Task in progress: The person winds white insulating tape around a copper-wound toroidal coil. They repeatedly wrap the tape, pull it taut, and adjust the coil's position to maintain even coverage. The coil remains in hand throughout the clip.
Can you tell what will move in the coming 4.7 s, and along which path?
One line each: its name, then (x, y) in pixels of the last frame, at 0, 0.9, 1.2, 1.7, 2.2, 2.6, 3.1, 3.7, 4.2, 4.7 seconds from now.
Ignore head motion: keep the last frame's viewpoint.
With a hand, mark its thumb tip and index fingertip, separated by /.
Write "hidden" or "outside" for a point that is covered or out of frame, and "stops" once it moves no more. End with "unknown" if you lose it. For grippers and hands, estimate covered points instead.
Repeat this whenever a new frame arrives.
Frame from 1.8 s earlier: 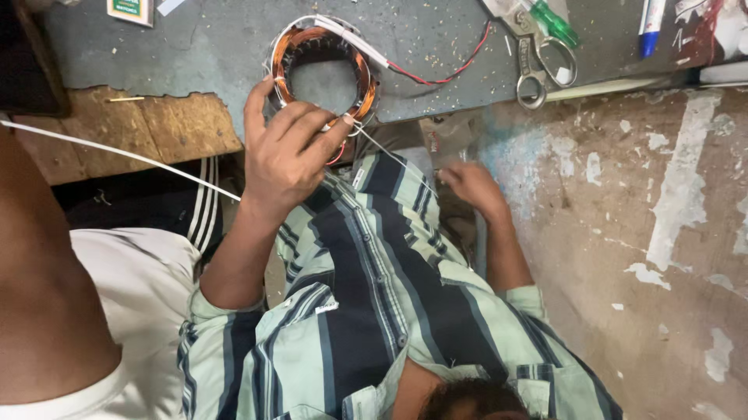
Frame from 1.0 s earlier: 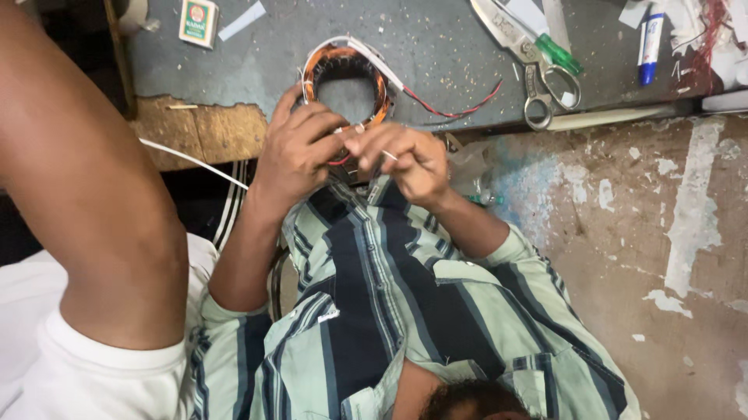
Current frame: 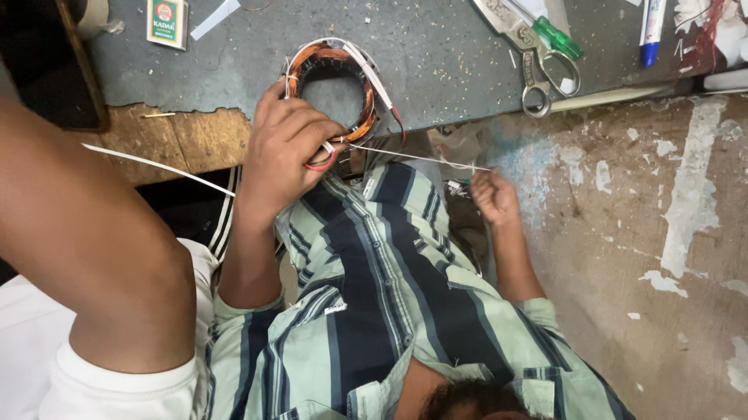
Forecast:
white binding string: (415, 157) (421, 186) (380, 157) (364, 149) (382, 151) (376, 159) (365, 162) (388, 144) (358, 155) (353, 139)
left hand: (344, 148)/(335, 130) (334, 139)/(340, 136) (336, 136)/(344, 110) (341, 135)/(353, 90) (334, 133)/(348, 82) (335, 128)/(351, 82) (333, 136)/(341, 83) (336, 140)/(354, 126) (346, 136)/(354, 122) (354, 140)/(339, 119)
right hand: (492, 154)/(486, 157) (500, 182)/(495, 183) (416, 189)/(411, 181) (377, 194)/(361, 182) (407, 66)/(384, 63) (389, 104)/(369, 98) (395, 246)/(400, 249) (432, 192)/(431, 184) (351, 213)/(357, 199) (362, 177)/(370, 182)

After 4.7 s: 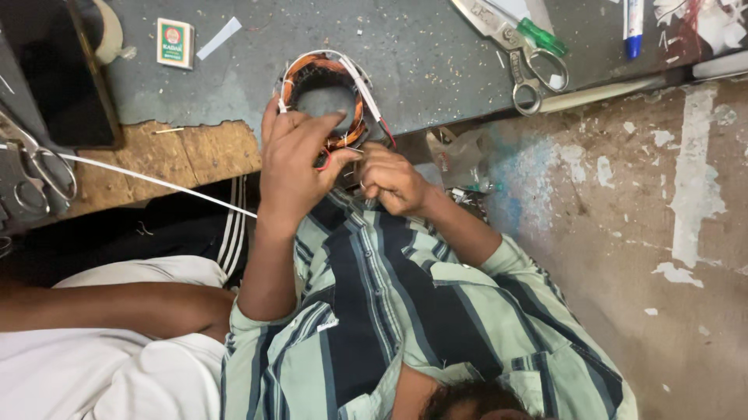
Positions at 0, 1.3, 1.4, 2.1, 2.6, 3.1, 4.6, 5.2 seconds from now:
white binding string: (354, 150) (437, 174) (435, 176) (410, 171) (402, 181) (386, 184) (376, 147) (381, 152)
left hand: (353, 151)/(338, 132) (352, 148)/(342, 126) (352, 147)/(340, 121) (350, 145)/(342, 123) (351, 142)/(336, 101) (350, 139)/(331, 94) stops
right hand: (365, 187)/(374, 190) (551, 158)/(555, 166) (547, 172)/(552, 175) (457, 179)/(453, 173) (370, 294)/(364, 296) (337, 302)/(330, 300) (366, 64)/(356, 59) (362, 75)/(353, 70)

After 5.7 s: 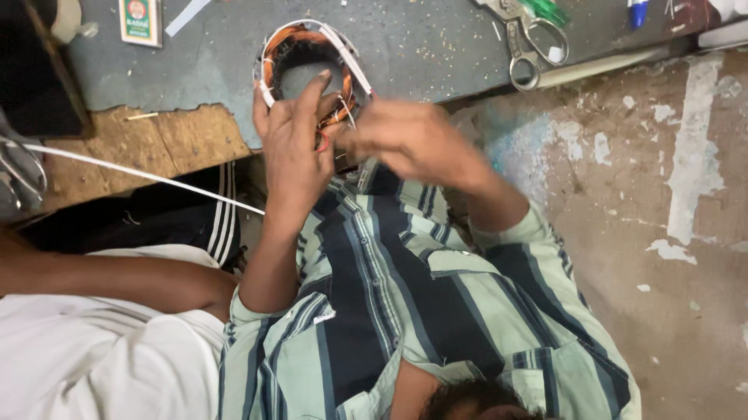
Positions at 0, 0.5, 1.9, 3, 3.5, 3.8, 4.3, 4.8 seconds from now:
white binding string: (348, 113) (378, 142) (355, 108) (357, 102) (364, 106) (360, 108) (372, 135) (368, 132)
left hand: (332, 124)/(320, 72) (342, 125)/(327, 75) (345, 121)/(330, 74) (345, 122)/(324, 73) (344, 124)/(324, 77) (337, 125)/(316, 75) (338, 131)/(314, 82) (337, 129)/(331, 108)
right hand: (368, 147)/(350, 141) (421, 195)/(415, 189) (367, 125)/(373, 114) (375, 123)/(380, 116) (385, 192)/(390, 187) (352, 148)/(350, 134) (405, 183)/(405, 177) (414, 183)/(408, 174)

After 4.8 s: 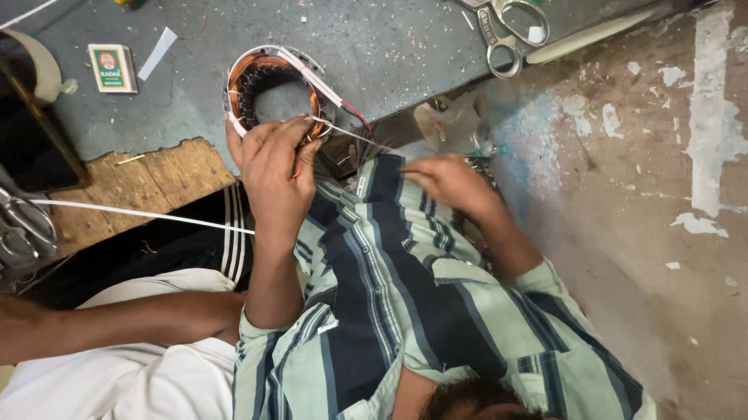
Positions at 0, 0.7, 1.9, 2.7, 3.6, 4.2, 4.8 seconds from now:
white binding string: (356, 136) (363, 149) (306, 152) (299, 152) (374, 142) (414, 142) (361, 148)
left hand: (317, 142)/(306, 123) (311, 140)/(312, 123) (300, 139)/(290, 128) (316, 172)/(293, 126) (278, 149)/(283, 131) (277, 157)/(293, 132) (276, 151)/(295, 110)
right hand: (409, 182)/(402, 173) (393, 181)/(390, 178) (304, 196)/(316, 193) (310, 179)/(307, 176) (440, 151)/(438, 148) (548, 102)/(551, 98) (418, 150)/(410, 146)

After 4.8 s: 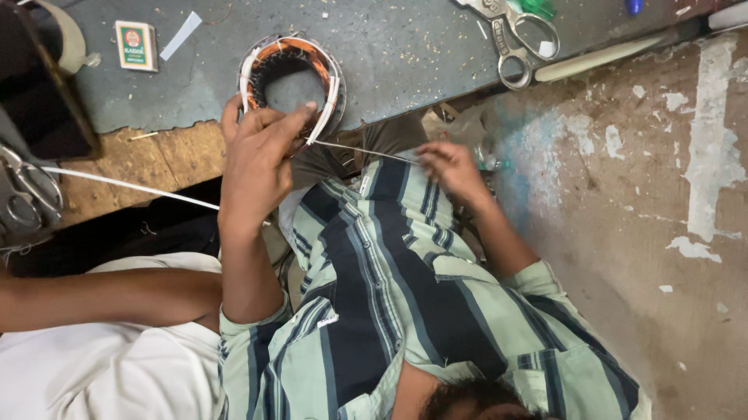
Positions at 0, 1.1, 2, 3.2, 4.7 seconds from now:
copper-wound stator coil: (292, 89) (328, 108) (311, 86) (312, 91) (303, 96)
white binding string: (368, 152) (359, 81) (346, 112) (369, 140) (435, 139)
left hand: (287, 146)/(308, 106) (325, 153)/(313, 152) (313, 138)/(303, 117) (306, 147)/(326, 129) (324, 145)/(309, 137)
right hand: (425, 157)/(417, 152) (371, 112)/(367, 103) (349, 144)/(343, 139) (401, 156)/(394, 162) (552, 108)/(556, 105)

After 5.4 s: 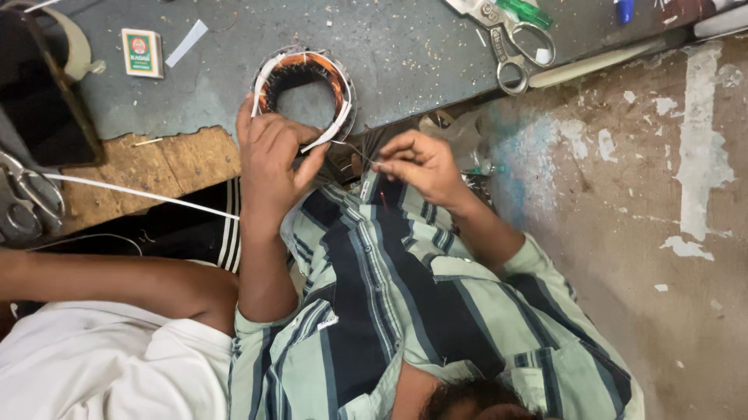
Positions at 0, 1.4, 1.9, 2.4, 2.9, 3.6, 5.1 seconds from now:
white binding string: (355, 149) (360, 141) (360, 124) (337, 153) (364, 155) (339, 147) (394, 136)
left hand: (326, 147)/(311, 140) (334, 139)/(279, 91) (326, 141)/(314, 105) (332, 134)/(321, 101) (335, 140)/(288, 93) (329, 139)/(318, 133) (327, 143)/(320, 131)
right hand: (390, 165)/(385, 153) (349, 76)/(343, 68) (347, 157)/(350, 132) (347, 166)/(333, 168) (427, 206)/(428, 221) (352, 157)/(354, 152) (461, 129)/(455, 132)

